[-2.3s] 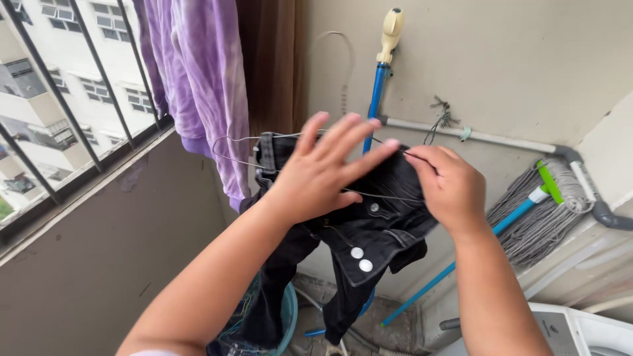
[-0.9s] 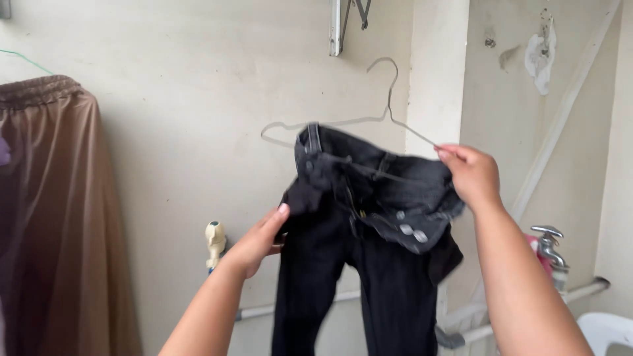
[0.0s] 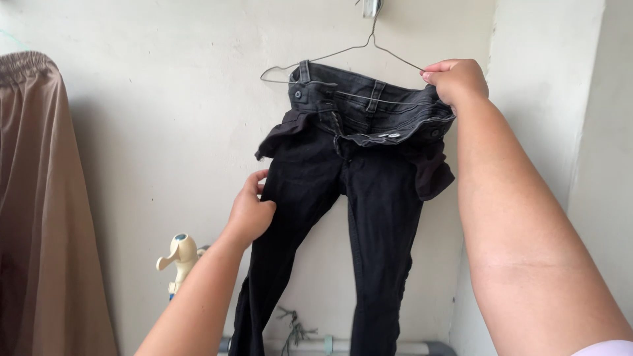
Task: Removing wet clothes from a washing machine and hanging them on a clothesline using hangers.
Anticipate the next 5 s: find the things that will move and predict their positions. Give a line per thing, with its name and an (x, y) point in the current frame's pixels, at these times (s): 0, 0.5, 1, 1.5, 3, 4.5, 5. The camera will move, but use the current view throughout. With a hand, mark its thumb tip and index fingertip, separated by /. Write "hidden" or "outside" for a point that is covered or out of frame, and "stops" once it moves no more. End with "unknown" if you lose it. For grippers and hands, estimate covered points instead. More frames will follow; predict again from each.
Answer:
black jeans: (346, 188) (346, 215) outside stops
left hand: (270, 205)/(268, 172) (278, 281)/(269, 241) outside outside outside unknown
right hand: (426, 74)/(424, 73) (430, 254)/(438, 220) outside outside outside outside unknown

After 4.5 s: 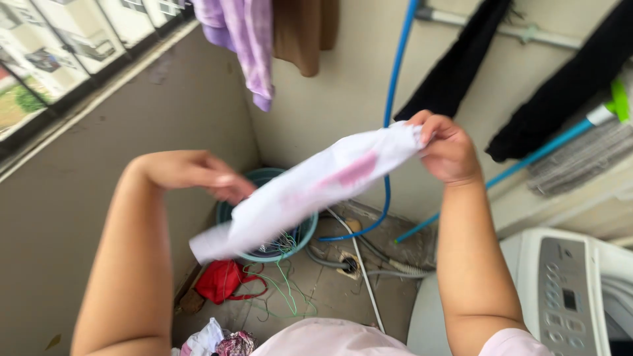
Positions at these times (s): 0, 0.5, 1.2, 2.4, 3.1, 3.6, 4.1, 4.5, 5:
white T-shirt with pink print: (316, 183) (220, 208) (70, 271) (166, 277) (94, 262) (48, 326) (102, 294) (54, 294) outside
left hand: (240, 175)/(251, 170) (176, 137)/(192, 128) outside (156, 242)/(155, 232) outside outside outside outside outside
right hand: (414, 148)/(416, 139) (229, 164)/(208, 140) outside outside (10, 121)/(21, 112) (36, 132)/(15, 129) outside outside unknown

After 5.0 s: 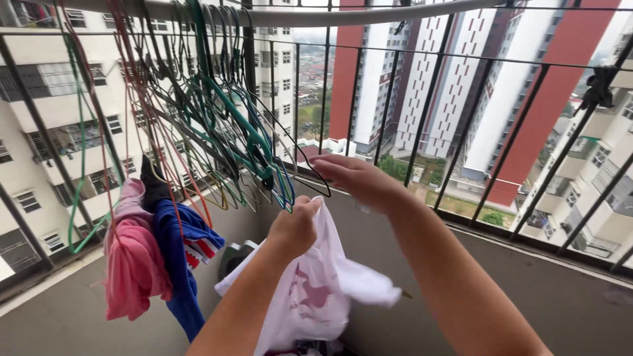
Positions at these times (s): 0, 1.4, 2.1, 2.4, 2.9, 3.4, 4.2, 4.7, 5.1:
white T-shirt with pink print: (312, 282) (503, 310) outside outside outside hidden hidden hidden hidden
black wire hanger: (287, 148) (568, 333) outside outside outside hidden hidden hidden hidden
left hand: (307, 217)/(318, 204) (562, 256)/(548, 255) (627, 252)/(617, 271) outside outside outside unknown
right hand: (322, 166)/(310, 170) (546, 328)/(522, 298) outside outside unknown

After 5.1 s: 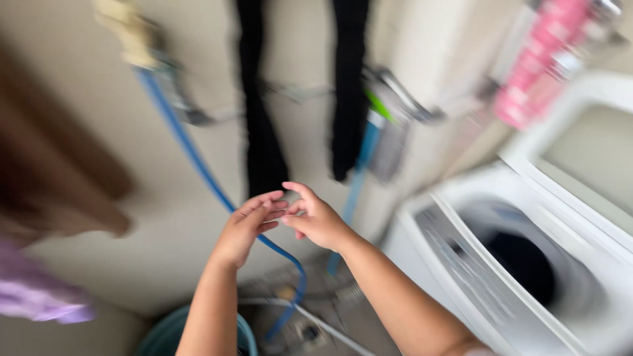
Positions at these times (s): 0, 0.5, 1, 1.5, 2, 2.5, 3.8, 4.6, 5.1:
white collared shirt: hidden hidden (486, 263) (486, 263) (486, 263) (465, 271) (615, 193) (578, 171) (600, 147)
left hand: (268, 204)/(280, 193) (464, 240)/(472, 240) (487, 232)/(486, 232) (470, 243)/(471, 244) (476, 238)/(478, 238) (477, 238)/(480, 239) (563, 178)/(552, 180) (599, 114)/(591, 126) (610, 63)/(629, 73)
right hand: (286, 222)/(287, 187) (537, 259)/(532, 250) (474, 281)/(477, 272) (458, 315)/(436, 289) (465, 299)/(454, 282) (441, 299)/(441, 292) outside (597, 226)/(598, 217) (572, 223)/(583, 207)

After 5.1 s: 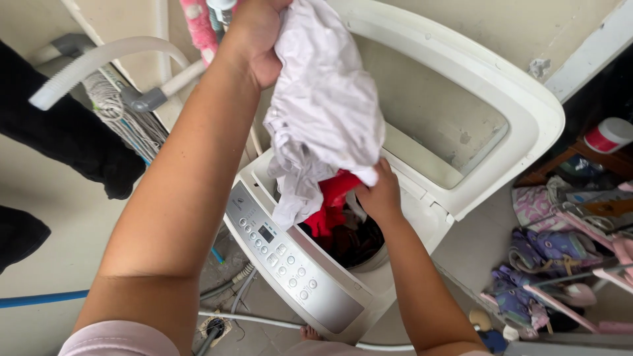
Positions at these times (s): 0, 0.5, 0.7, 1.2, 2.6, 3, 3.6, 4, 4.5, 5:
white collared shirt: (321, 109) (318, 87) (329, 87) (139, 158) hidden hidden hidden hidden hidden hidden
red garment: (331, 203) (346, 236) (346, 236) (346, 236) hidden hidden hidden hidden hidden hidden
left hand: outside/(327, 6) outside outside outside unknown
right hand: (351, 183)/(357, 164) (356, 177)/(376, 153) (338, 121)/(358, 89) (116, 135)/outside unknown

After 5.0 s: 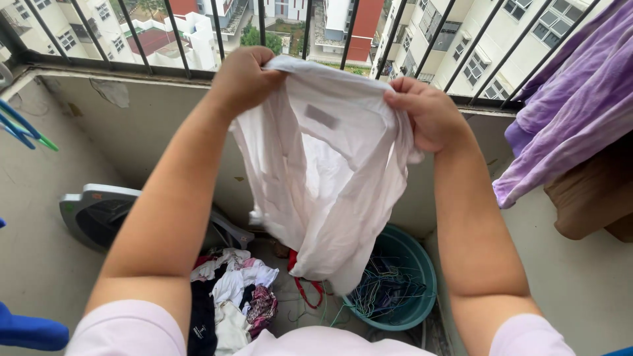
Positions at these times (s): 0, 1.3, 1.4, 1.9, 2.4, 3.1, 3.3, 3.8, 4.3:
white collared shirt: (326, 173) (206, 170) (195, 175) (197, 188) (229, 186) (294, 183) (333, 164) (406, 192) (468, 213)
green wire hanger: hidden outside outside outside outside (373, 141) (419, 136) (451, 148) (510, 125)
left hand: (285, 69)/(278, 70) (176, 111)/(191, 90) (169, 103)/(179, 85) (173, 84)/(174, 88) (183, 107)/(200, 73) (351, 98)/(374, 70) (411, 98)/(395, 80) (456, 95)/(428, 87) (534, 92)/(505, 99)
right hand: (390, 92)/(383, 91) outside outside outside outside (441, 162)/(429, 155) (486, 179)/(455, 172) (505, 174)/(497, 172) outside

